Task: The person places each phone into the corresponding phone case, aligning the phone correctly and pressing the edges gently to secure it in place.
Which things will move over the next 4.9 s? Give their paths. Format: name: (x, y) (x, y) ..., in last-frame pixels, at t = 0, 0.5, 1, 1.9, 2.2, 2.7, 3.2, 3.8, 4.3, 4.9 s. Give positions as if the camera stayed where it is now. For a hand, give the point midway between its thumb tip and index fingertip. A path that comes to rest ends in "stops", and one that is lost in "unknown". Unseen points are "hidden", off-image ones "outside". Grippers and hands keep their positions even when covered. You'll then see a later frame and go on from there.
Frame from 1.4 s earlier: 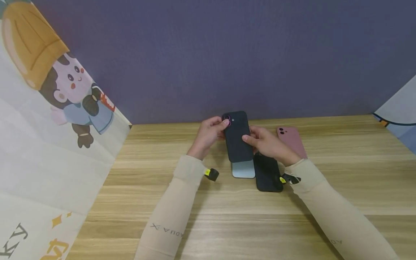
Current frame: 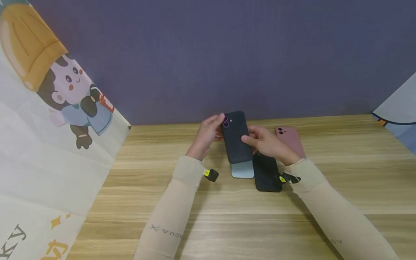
black-cased phone with purple camera rings: (237, 136) (237, 137) (238, 135) (242, 128) (243, 128) (242, 128) (249, 135) (252, 134) (254, 131) (248, 122)
left hand: (226, 119) (226, 119) (229, 121) (238, 131) (239, 131) (239, 132) (244, 137) (247, 138) (247, 149) (243, 138)
right hand: (242, 136) (242, 137) (244, 135) (249, 127) (249, 127) (249, 127) (260, 118) (265, 115) (267, 112) (254, 119)

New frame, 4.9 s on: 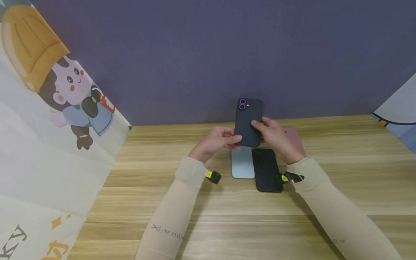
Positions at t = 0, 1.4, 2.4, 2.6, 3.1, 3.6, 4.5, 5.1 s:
black-cased phone with purple camera rings: (248, 123) (237, 125) (241, 129) (242, 128) (242, 129) (243, 130) (260, 122) (268, 126)
left hand: (243, 140) (233, 127) (236, 129) stops
right hand: (254, 120) (244, 134) (250, 129) (250, 129) (251, 130) (253, 129) (271, 122) (277, 127)

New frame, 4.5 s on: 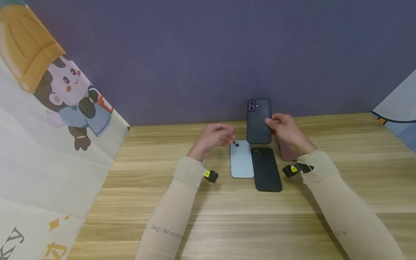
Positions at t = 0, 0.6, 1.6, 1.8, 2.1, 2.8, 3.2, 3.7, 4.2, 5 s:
black-cased phone with purple camera rings: (259, 121) (266, 125) (261, 142) (262, 143) (263, 145) (263, 141) stops
light blue phone: (242, 159) (242, 159) (242, 159) (242, 159) (242, 159) (242, 159) (242, 159) (245, 158) (237, 154) (234, 151)
black phone case with square camera cutout: (266, 170) (266, 170) (266, 170) (266, 170) (266, 170) (266, 170) (266, 170) (272, 188) (267, 191) (265, 188)
left hand: (235, 130) (236, 130) (235, 133) (235, 133) (234, 138) (241, 148) (246, 152) (247, 153) (239, 152) (233, 149)
right hand: (269, 121) (276, 125) (275, 141) (273, 143) (275, 145) (267, 149) (269, 160) (263, 163) (254, 161) (249, 164)

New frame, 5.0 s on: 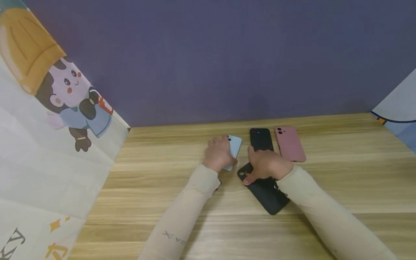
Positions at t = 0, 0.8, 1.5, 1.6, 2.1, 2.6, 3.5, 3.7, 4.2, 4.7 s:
light blue phone: (233, 152) (227, 154) (226, 146) (226, 144) (227, 133) (230, 130) stops
black phone case with square camera cutout: (263, 188) (259, 184) (254, 167) (256, 165) (252, 146) (253, 135) stops
left hand: (233, 150) (229, 152) (224, 143) (224, 140) (223, 129) (225, 126) (226, 127) (226, 127) (228, 127) (230, 127)
right hand: (248, 165) (252, 169) (254, 152) (256, 151) (259, 135) (264, 121) stops

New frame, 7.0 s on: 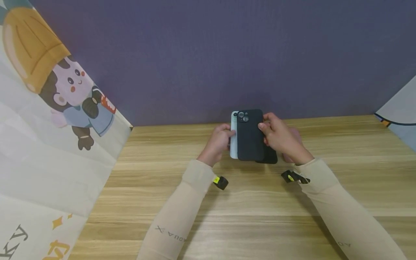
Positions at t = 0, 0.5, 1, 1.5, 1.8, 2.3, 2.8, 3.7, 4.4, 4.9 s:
left hand: (238, 131) (237, 130) (238, 131) (237, 131) (238, 130) (239, 129) (240, 131) (247, 132) (250, 134) (249, 135)

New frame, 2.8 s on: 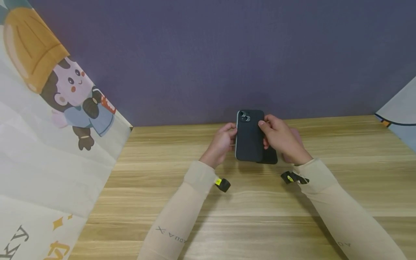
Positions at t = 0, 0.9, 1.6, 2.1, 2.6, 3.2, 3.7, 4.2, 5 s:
black phone case with square camera cutout: (250, 136) (250, 136) (252, 138) (253, 138) (252, 131) (243, 125) (240, 128) (236, 130) (242, 133)
left hand: (241, 129) (247, 129) (250, 132) (250, 133) (248, 125) (238, 119) (235, 122) (232, 124) (238, 127)
right hand: (263, 124) (262, 122) (266, 117) (266, 117) (261, 118) (251, 131) (248, 137) (245, 139) (249, 139)

